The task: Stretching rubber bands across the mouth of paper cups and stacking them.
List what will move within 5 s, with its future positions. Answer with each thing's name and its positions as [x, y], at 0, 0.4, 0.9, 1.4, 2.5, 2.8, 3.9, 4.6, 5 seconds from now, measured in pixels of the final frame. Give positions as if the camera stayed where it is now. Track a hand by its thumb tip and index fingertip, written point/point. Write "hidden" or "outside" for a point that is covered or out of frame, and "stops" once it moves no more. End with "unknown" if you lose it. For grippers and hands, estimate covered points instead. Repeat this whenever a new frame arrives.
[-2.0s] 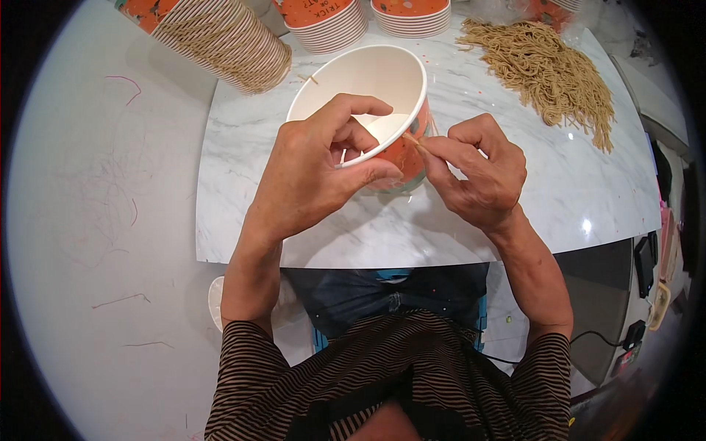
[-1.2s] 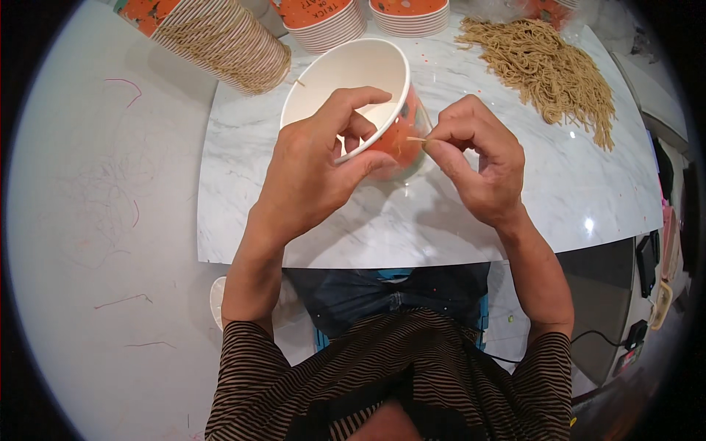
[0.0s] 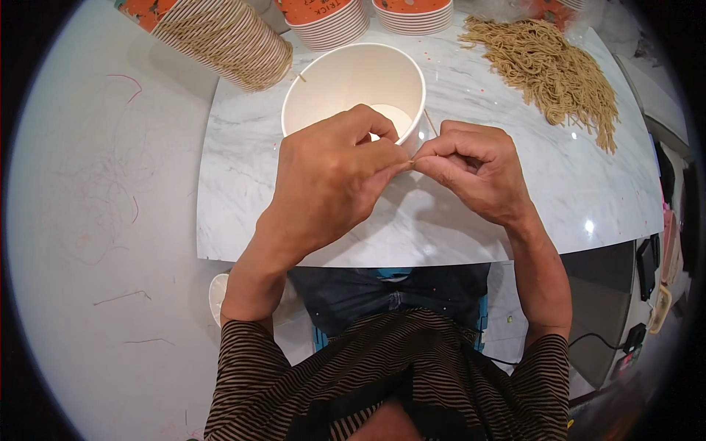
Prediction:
orange Halloween paper bucket: [356, 104] [349, 103] [349, 102] [359, 99] [343, 104] [342, 104] [326, 126] [364, 128] [364, 107]
tan twine string: [434, 128] [435, 112] [435, 112] [435, 116] [431, 121] [432, 122] [458, 86] [428, 70] [412, 102]
left hand: [393, 167]/[399, 155] [391, 160]/[393, 135] [390, 158]/[386, 111] [386, 162]/[390, 110] [399, 130]/[409, 122] [401, 130]/[405, 126] [391, 166]/[395, 155] [420, 105]/[390, 79] [385, 106]/[376, 95]
right hand: [423, 164]/[420, 160] [437, 140]/[436, 142] [432, 141]/[433, 137] [429, 140]/[427, 134] [427, 139]/[426, 130] [427, 140]/[427, 129] [473, 79]/[465, 72] [427, 66]/[428, 57] [411, 113]/[411, 108]

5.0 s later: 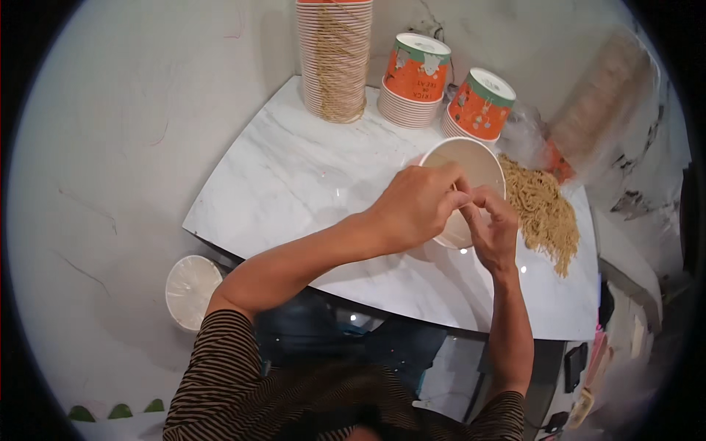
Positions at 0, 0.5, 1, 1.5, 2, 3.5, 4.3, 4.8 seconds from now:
orange Halloween paper bucket: [463, 190] [446, 201] stops
tan twine string: [469, 198] [465, 196] [468, 208] [472, 186] [459, 212] [449, 214] [445, 220] [443, 216]
left hand: [459, 193]/[456, 184] [445, 183]/[437, 183] [460, 216]/[450, 222] [464, 203]/[453, 209] [447, 202]/[447, 191] [444, 211]/[445, 209] [436, 211]/[443, 210] [432, 209]/[438, 209]
right hand: [458, 205]/[460, 201] [467, 218]/[467, 207] [476, 211]/[478, 203] [456, 225]/[463, 214] [465, 220]/[471, 218] [455, 220]/[457, 211] [449, 220]/[452, 214] [445, 221]/[450, 221]

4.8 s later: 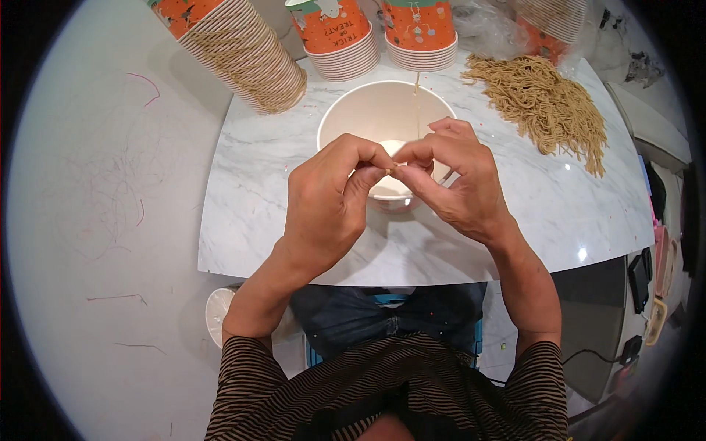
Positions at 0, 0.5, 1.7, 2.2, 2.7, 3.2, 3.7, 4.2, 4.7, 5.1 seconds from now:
orange Halloween paper bucket: [389, 143] [389, 143] [389, 143] [389, 143] [389, 143] [389, 143] [389, 143] [389, 143] [389, 143] [373, 152]
tan twine string: [393, 169] [394, 169] [390, 177] [396, 176] [396, 174] [404, 168] [405, 165] [424, 158] [425, 155] [445, 138]
left hand: [374, 167]/[380, 164] [380, 162]/[370, 153] [380, 172]/[375, 178] [384, 173]/[380, 178] [383, 174]/[381, 174] [376, 180]/[380, 174] [375, 185]/[382, 180] [401, 171]/[401, 171] [390, 183]/[382, 184] [380, 196]/[373, 193]
right hand: [399, 172]/[406, 171] [404, 174]/[409, 173] [408, 177]/[409, 175] [400, 190]/[403, 178] [408, 177]/[407, 176] [423, 169]/[420, 170] [424, 161]/[423, 163] [435, 150]/[426, 141] [447, 137]/[438, 127] [478, 113]/[469, 105]

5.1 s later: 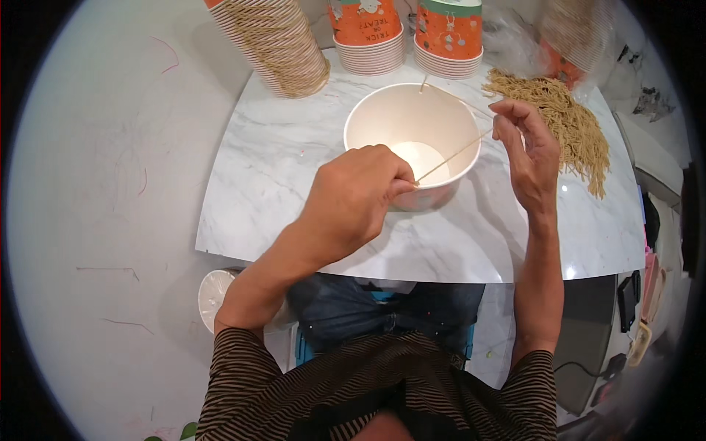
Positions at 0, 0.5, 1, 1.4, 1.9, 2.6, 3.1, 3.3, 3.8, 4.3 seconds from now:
orange Halloween paper bucket: [413, 144] [413, 139] [406, 143] [410, 143] [410, 171] [373, 184] [386, 60] outside outside outside
tan twine string: [472, 142] [459, 98] [462, 177] [472, 166] [453, 178] [406, 127] hidden hidden hidden outside
left hand: [406, 189]/[400, 185] [419, 192]/[419, 177] [415, 192]/[431, 172] [416, 195]/[439, 186] [392, 191]/[401, 164] [354, 138]/[358, 121] [325, 105]/[323, 108] [328, 118]/[327, 118] [341, 128]/[338, 129] [341, 130]/[340, 133]
right hand: [502, 125]/[495, 116] [437, 212]/[435, 196] [443, 206]/[436, 195] [451, 207]/[460, 182] [466, 217]/[483, 157] [461, 197]/[461, 154] [484, 18]/[470, 24] outside unknown

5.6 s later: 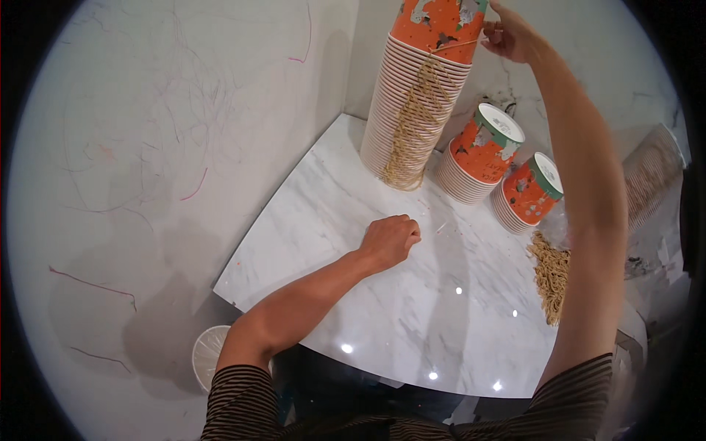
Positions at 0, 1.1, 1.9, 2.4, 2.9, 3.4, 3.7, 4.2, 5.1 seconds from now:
orange Halloween paper bucket: [487, 143] [487, 143] [487, 143] [485, 144] [485, 138] [550, 133] [537, 242] [493, 285] [487, 281]
left hand: [415, 238]/[412, 240] [408, 235]/[405, 234] [469, 220]/[480, 199] [471, 218]/[484, 195] [473, 204]/[479, 193] [484, 215]/[487, 183] [500, 272]/[516, 224] [475, 321]/[483, 314] [498, 368]/[514, 361]
right hand: [481, 10]/[479, 23] [503, 257]/[499, 259] [507, 143]/[507, 129] [501, 137]/[501, 130] [504, 126]/[505, 121] [599, 163]/[592, 157] [549, 264]/[542, 256] [496, 319]/[489, 318] [561, 279]/[562, 273]

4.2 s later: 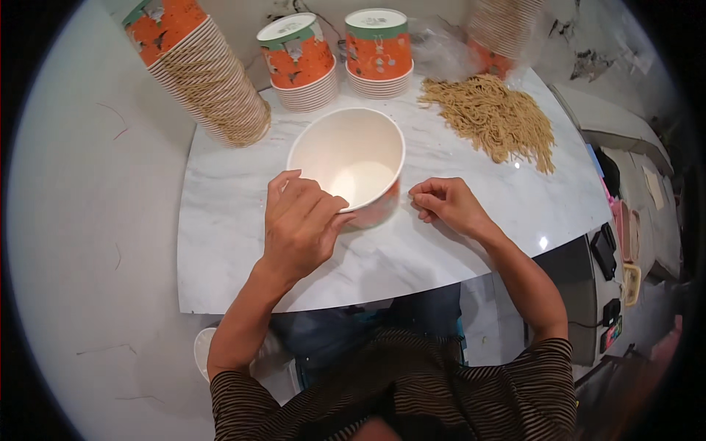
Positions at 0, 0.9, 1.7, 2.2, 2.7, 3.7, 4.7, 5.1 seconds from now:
tan twine string: hidden hidden hidden [489, 114] [470, 179] [407, 248] [406, 227] [411, 227]
left hand: [349, 216]/[343, 205] [446, 247]/[455, 231] [474, 154]/[473, 134] [486, 117]/[483, 114] [473, 221]/[474, 229] [385, 257]/[386, 268] [382, 268]/[378, 281] [379, 273]/[376, 281]
right hand: [419, 194]/[413, 197] [486, 108]/[484, 103] [491, 113]/[490, 115] [494, 109]/[489, 112] [487, 118]/[475, 114] [422, 236]/[420, 247] [392, 271]/[390, 263] [405, 254]/[406, 254]

